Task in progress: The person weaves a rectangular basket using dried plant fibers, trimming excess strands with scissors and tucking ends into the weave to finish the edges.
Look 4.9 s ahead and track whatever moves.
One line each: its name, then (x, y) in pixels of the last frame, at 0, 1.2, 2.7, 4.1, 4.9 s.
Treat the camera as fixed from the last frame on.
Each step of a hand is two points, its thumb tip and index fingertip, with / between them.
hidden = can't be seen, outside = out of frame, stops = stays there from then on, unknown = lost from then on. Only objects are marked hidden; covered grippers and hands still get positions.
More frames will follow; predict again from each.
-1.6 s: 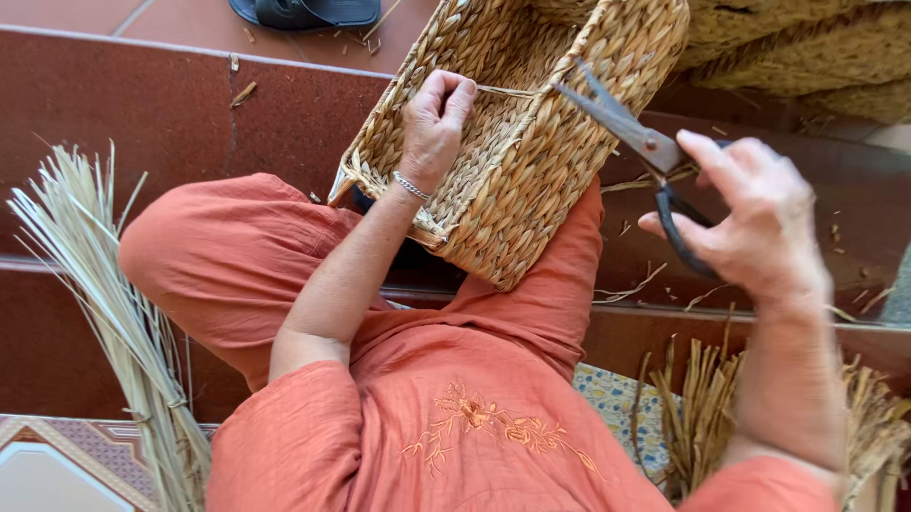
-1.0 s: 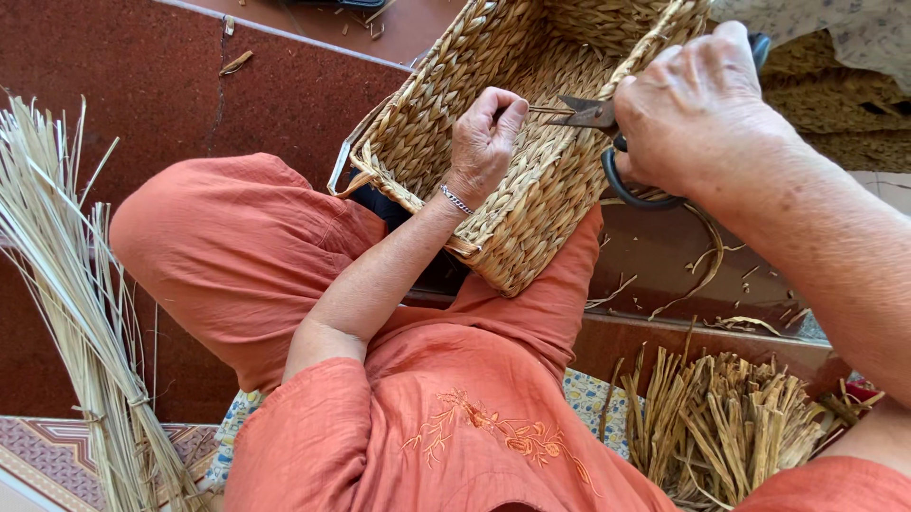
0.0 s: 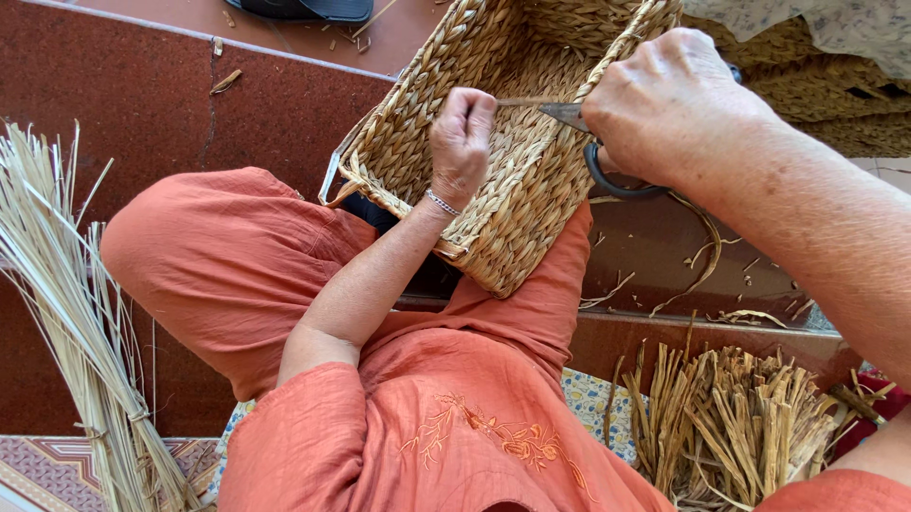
rectangular woven basket: (510, 131) (514, 154) (490, 188) (512, 218) (508, 213)
black-handled scissors: (595, 121) (609, 236) (604, 247) stops
left hand: (490, 95)/(487, 104) (452, 204)/(459, 184) (579, 269)/(575, 267) (579, 252)/(589, 246) (573, 266)/(582, 246)
right hand: (619, 153)/(649, 129) (592, 236)/(617, 232) (560, 316)/(588, 250) (569, 290)/(594, 277) (570, 288)/(607, 287)

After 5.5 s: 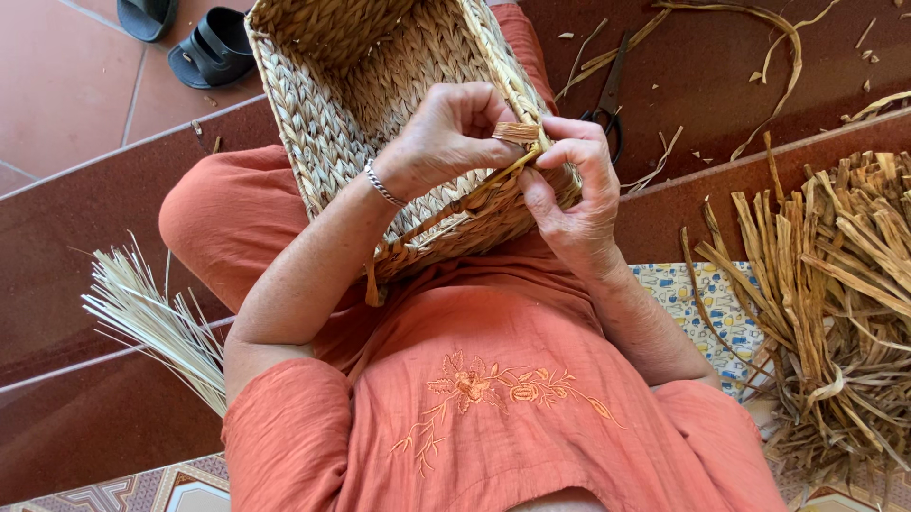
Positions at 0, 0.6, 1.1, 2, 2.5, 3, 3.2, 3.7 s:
rectangular woven basket: (410, 121) (410, 111) (409, 113) (437, 97) (430, 92) (436, 88) (444, 85) (427, 116)
long brown dried fiber strand: (622, 48) (622, 48) (622, 48) (622, 48) (622, 48) (752, 95) (760, 106) (747, 152)
left hand: (516, 152)/(507, 133) (511, 175)/(514, 134) (518, 179)/(515, 166) (469, 198)/(468, 188) (461, 212)/(455, 197) (479, 191)/(473, 172) (485, 177)/(475, 145) (626, 248)/(620, 241)
right hand: (525, 173)/(547, 158) (552, 184)/(564, 187) (614, 189)/(574, 204) (507, 220)/(527, 250) (568, 111)/(550, 89) (729, 86)/(726, 76) (787, 96)/(783, 83) (712, 179)/(683, 180)

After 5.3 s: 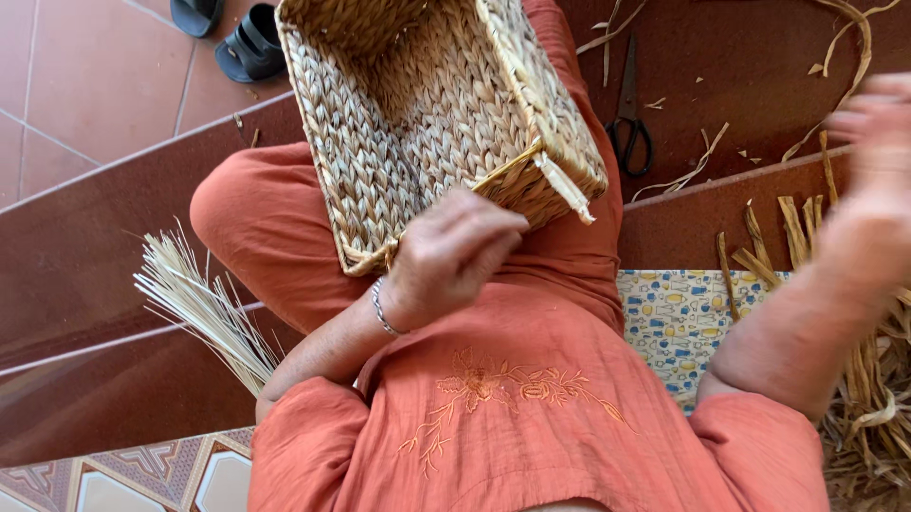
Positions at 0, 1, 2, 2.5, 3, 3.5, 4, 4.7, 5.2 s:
rectangular woven basket: (434, 114) (444, 92) (433, 98) (435, 90) (430, 84) (425, 92) (416, 95) (416, 111) (412, 112)
long brown dried fiber strand: hidden (514, 171) (527, 160) (528, 157) (576, 135) (594, 211) (475, 253) (379, 93) (373, 61)
left hand: (515, 237)/(518, 223) (501, 167)/(509, 155) (515, 149)/(517, 149) (473, 179)/(479, 174) (520, 165)/(524, 140) (542, 159)/(531, 153) (529, 177)/(536, 149) (284, 50)/(299, 33) (267, 20)/(266, 3)
right hand: (845, 115)/(858, 91) (535, 155)/(543, 152) (543, 134)/(547, 141) (567, 152)/(576, 141) (609, 149)/(624, 137) (598, 255)/(639, 268) (543, 210)/(577, 188) (575, 161)/(593, 147) (566, 174)/(575, 159)

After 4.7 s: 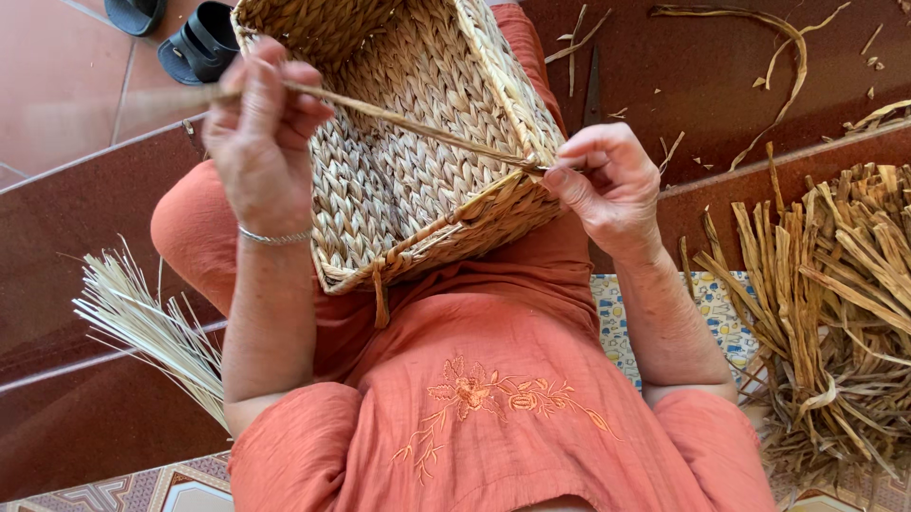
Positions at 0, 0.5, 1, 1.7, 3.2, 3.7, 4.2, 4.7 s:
rectangular woven basket: (399, 128) (397, 128) (394, 123) (394, 126) (409, 111) (418, 110) (417, 109) (424, 114)
long brown dried fiber strand: (356, 107) (348, 73) (429, 39) (460, 37) (582, 254) (560, 207) (558, 223) (555, 221)
left hand: (253, 61)/(269, 43) (232, 29)/(230, 11) (463, 114)/(474, 115) (507, 164)/(500, 137) (542, 175)/(530, 158) (534, 167)/(522, 162) (519, 193)/(531, 163) (520, 185)/(532, 166)
right hand: (553, 175)/(570, 161) (545, 187)/(555, 173) (533, 180)/(562, 174) (532, 180)/(556, 177) (613, 303)/(614, 304) (573, 233)/(582, 211) (560, 243)/(555, 257) (565, 247)/(569, 218)

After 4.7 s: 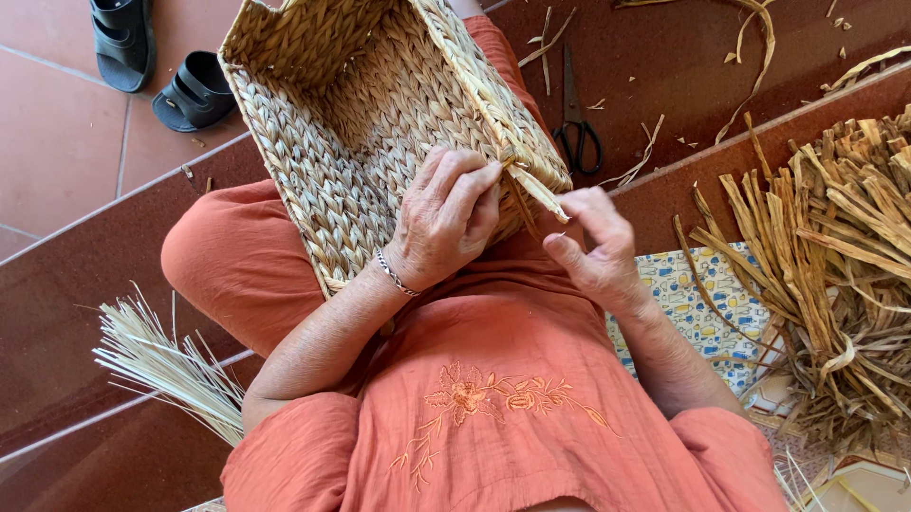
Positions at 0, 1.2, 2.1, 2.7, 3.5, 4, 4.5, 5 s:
rectangular woven basket: (387, 131) (402, 124) (432, 146) (416, 137) (432, 136) (441, 143) (431, 135) (433, 132)
black-handled scissors: (572, 114) (606, 116) (596, 207) (593, 209) (683, 243) stops
long brown dried fiber strand: (527, 216) (546, 228) (552, 163) (566, 179) (568, 100) (570, 47) (457, 2) (452, 4)
left hand: (489, 186)/(495, 166) (490, 180)/(488, 154) (517, 133)/(528, 109) (523, 140)/(530, 116) (561, 197)/(571, 171) (492, 31)/(503, 41) outside outside
right hand: (543, 240)/(546, 212) (599, 130)/(619, 113) (559, 237)/(619, 171) (555, 207)/(615, 144) (656, 244)/(687, 227) (658, 199)/(668, 188) (549, 130)/(565, 98) (552, 125)/(567, 113)

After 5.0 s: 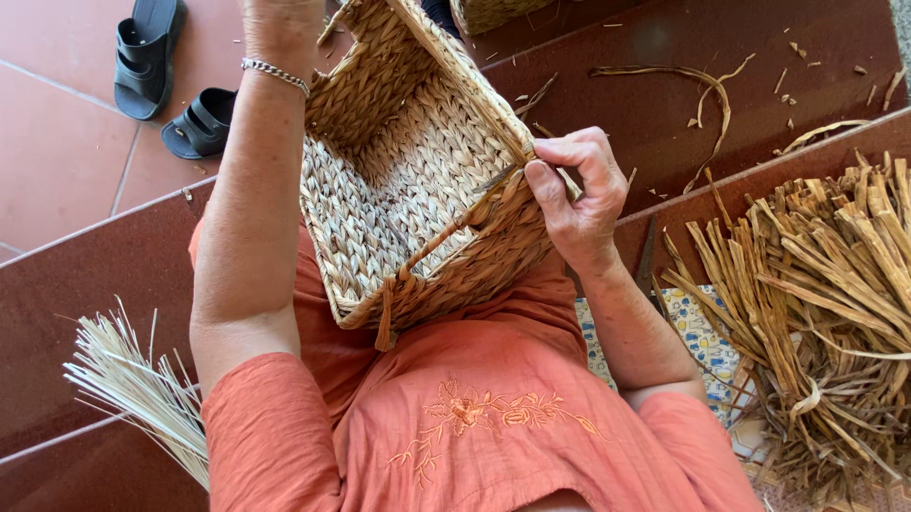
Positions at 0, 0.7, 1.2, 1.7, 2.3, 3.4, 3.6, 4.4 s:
long brown dried fiber strand: (448, 64) (482, 36) (464, 29) (517, 40) (503, 36) (525, 209) (529, 216) (417, 142)
left hand: outside (424, 80)/(452, 113) (494, 150)/(499, 136) (511, 163)/(515, 146) (506, 156)/(513, 153) (505, 187)/(504, 164) (511, 192)/(514, 174) (386, 107)/(402, 104)
right hand: (530, 163)/(543, 153) (531, 185)/(549, 157) (527, 183)/(559, 152) (524, 187)/(540, 180) (548, 224)/(563, 222) (520, 225)/(528, 235) (520, 236)/(532, 248) (523, 188)/(543, 146)

